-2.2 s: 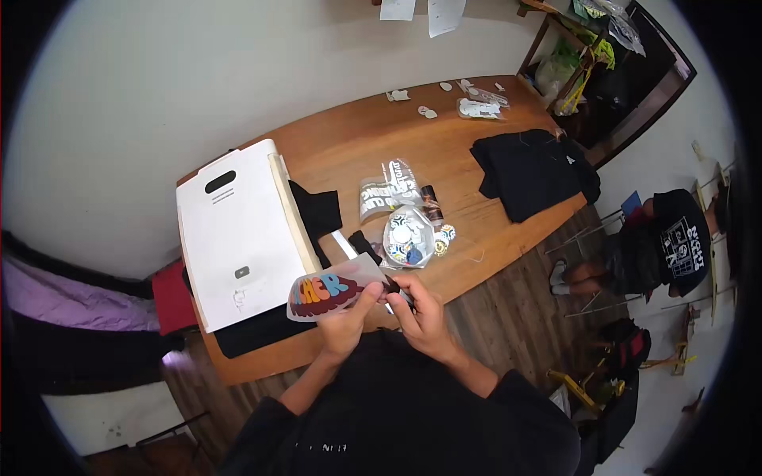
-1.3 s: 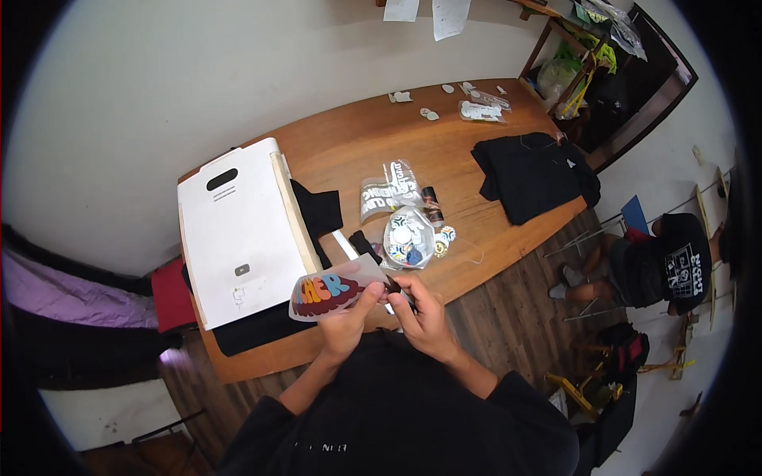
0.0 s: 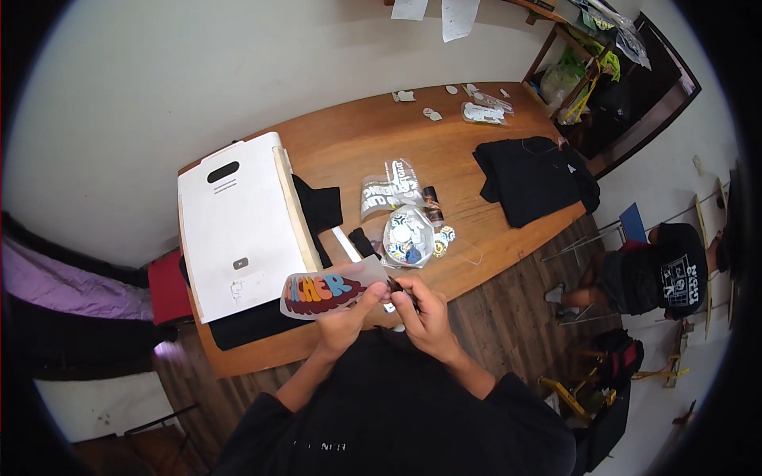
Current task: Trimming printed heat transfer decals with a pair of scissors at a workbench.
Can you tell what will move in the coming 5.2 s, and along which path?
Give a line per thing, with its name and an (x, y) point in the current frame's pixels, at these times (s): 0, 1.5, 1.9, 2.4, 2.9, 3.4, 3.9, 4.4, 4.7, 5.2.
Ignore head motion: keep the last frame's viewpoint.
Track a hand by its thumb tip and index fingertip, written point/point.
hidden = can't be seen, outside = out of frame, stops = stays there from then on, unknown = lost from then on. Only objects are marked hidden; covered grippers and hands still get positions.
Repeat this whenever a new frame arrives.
colorful lettered transfer decal: (331, 290) (344, 299) (352, 301) (361, 305) (344, 315) (343, 325) (355, 318) (335, 287) (327, 287) (337, 280)
small black scissors (snips): (400, 290) (410, 292) (414, 295) (419, 292) (417, 292) (414, 291) (414, 279) (419, 258) (412, 260) (414, 262)
left hand: (372, 287)/(350, 261) (387, 301)/(376, 276) (391, 303)/(379, 279) (400, 303)/(399, 294) (392, 310)/(384, 291) (396, 311)/(388, 293) (401, 314)/(395, 295) (369, 289)/(362, 272) (364, 285)/(353, 268) (374, 277)/(361, 261)
right hand: (389, 294)/(385, 279) (401, 298)/(400, 288) (405, 299)/(403, 290) (412, 297)/(409, 291) unknown

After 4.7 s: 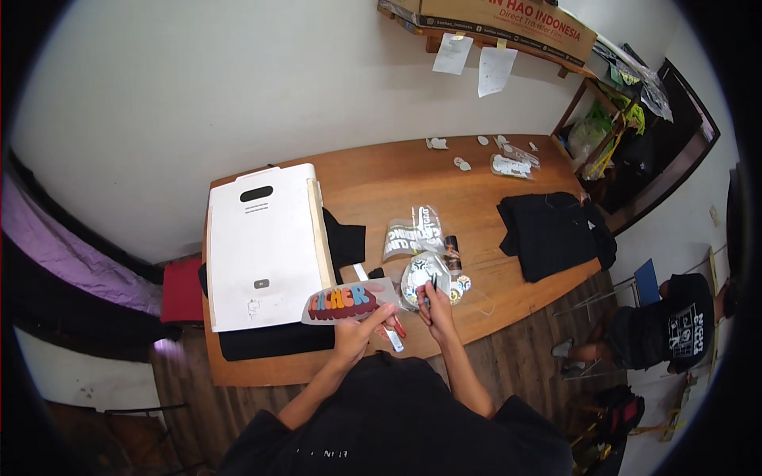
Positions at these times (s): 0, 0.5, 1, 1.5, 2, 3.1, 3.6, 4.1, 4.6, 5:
colorful lettered transfer decal: (346, 302) (358, 296) (400, 300) (413, 300) (396, 308) (380, 301) (381, 304) (396, 257) (396, 268) (400, 321)
small black scissors (snips): (430, 292) (432, 290) (464, 296) (463, 301) (449, 302) (417, 315) (427, 313) (453, 312) (444, 306) (429, 313)
left hand: (382, 306)/(374, 289) (392, 299)/(383, 283) (422, 332)/(429, 326) (406, 338)/(382, 258) (412, 311)/(410, 297) (374, 276)/(374, 264) (400, 275)/(398, 274) (411, 248)/(407, 223) (406, 258)/(404, 250) (411, 289)/(405, 275)
right hand: (426, 279)/(416, 287) (409, 296)/(407, 295) (441, 295)/(442, 293) (445, 302)/(444, 301) (433, 304)/(426, 289) (398, 311)/(408, 291) (408, 309)/(421, 288) (438, 308)/(450, 292) (431, 303)/(441, 288) (413, 308)/(423, 292)

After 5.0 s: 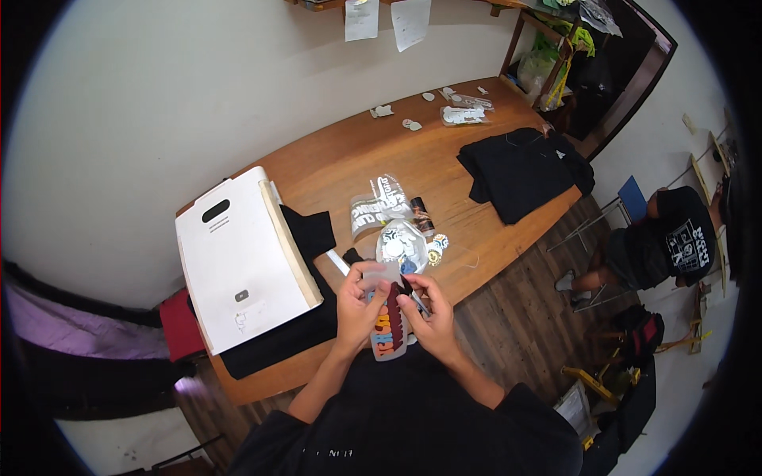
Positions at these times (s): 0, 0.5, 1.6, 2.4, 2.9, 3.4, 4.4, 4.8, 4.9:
colorful lettered transfer decal: (387, 314) (385, 321) (393, 327) (394, 325) (399, 335) (401, 335) stops
left hand: (387, 279)/(377, 266) (385, 295)/(383, 284) (396, 302)/(393, 296) (396, 305)/(391, 300) (396, 311)/(392, 306) unknown
right hand: (396, 296)/(401, 277) (397, 301)/(399, 280) (408, 307)/(409, 290) (408, 313)/(409, 294) (409, 317)/(411, 300) stops

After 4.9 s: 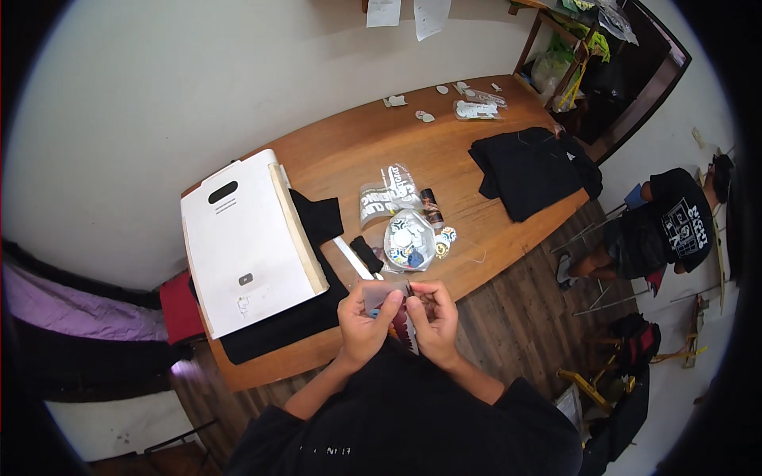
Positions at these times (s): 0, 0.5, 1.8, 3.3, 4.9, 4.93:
colorful lettered transfer decal: (395, 317) (394, 316) (394, 316) (345, 288) (345, 275) (343, 276)
small black scissors (snips): (411, 292) (409, 290) (430, 303) (411, 296) (404, 287) (401, 288)
left hand: (391, 293)/(386, 289) (391, 293)/(386, 289) (394, 299)/(390, 294) (377, 285)/(376, 282) (381, 284)/(366, 264) (378, 285)/(364, 265)
right hand: (404, 300)/(406, 284) (402, 297)/(404, 283) (405, 295)/(408, 281) (401, 304)/(394, 295) (395, 294)/(389, 290) (393, 294)/(386, 290)

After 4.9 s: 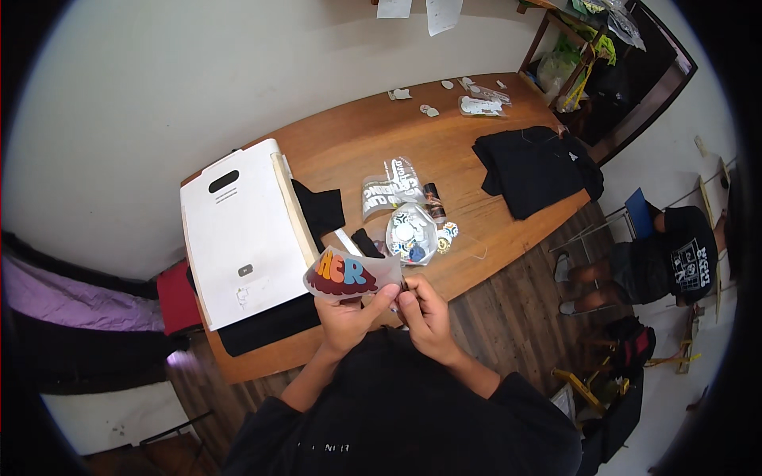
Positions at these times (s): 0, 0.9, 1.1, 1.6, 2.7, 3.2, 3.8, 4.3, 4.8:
small black scissors (snips): (405, 288) (400, 288) (400, 286) (401, 282) (401, 280) (401, 280) (402, 279) (404, 275) (415, 244)
left hand: (382, 284)/(368, 264) (378, 288)/(362, 269) (379, 289)/(363, 270) (380, 288)/(366, 270) (382, 294)/(375, 279) (383, 296)/(377, 282) (384, 297)/(383, 285) stops
right hand: (396, 294)/(389, 290) (392, 293)/(384, 292) (392, 294)/(384, 293) (393, 290)/(386, 287) (394, 285)/(387, 284) (393, 286)/(388, 283) (394, 285)/(388, 282) (397, 280)/(391, 278) (407, 247)/(402, 247)

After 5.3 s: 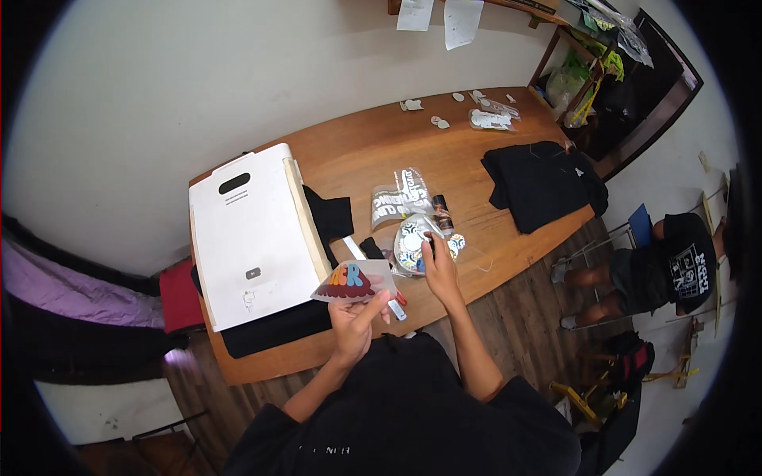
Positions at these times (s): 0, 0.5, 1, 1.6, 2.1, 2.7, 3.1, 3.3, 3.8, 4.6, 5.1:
colorful lettered transfer decal: (350, 282) (341, 276) (338, 280) (339, 281) (335, 284) (332, 286) (326, 286) (337, 282) (338, 283) (338, 285) (335, 288)
small black scissors (snips): (430, 244) (415, 280) (401, 294) stops
left hand: (377, 293)/(374, 283) (372, 284)/(367, 269) (371, 283)/(362, 270) (375, 286)/(368, 276) (375, 287)/(367, 275) (375, 288)/(368, 276) (377, 288)/(369, 273) (377, 289)/(368, 273) (378, 291)/(367, 274) (379, 291)/(371, 276) (381, 291)/(374, 278)
right hand: (416, 244)/(420, 233) (413, 278)/(404, 263) (386, 297)/(387, 278) (389, 296)/(388, 278) (390, 295)/(388, 280) (391, 295)/(389, 281) (391, 294)/(391, 281) stops

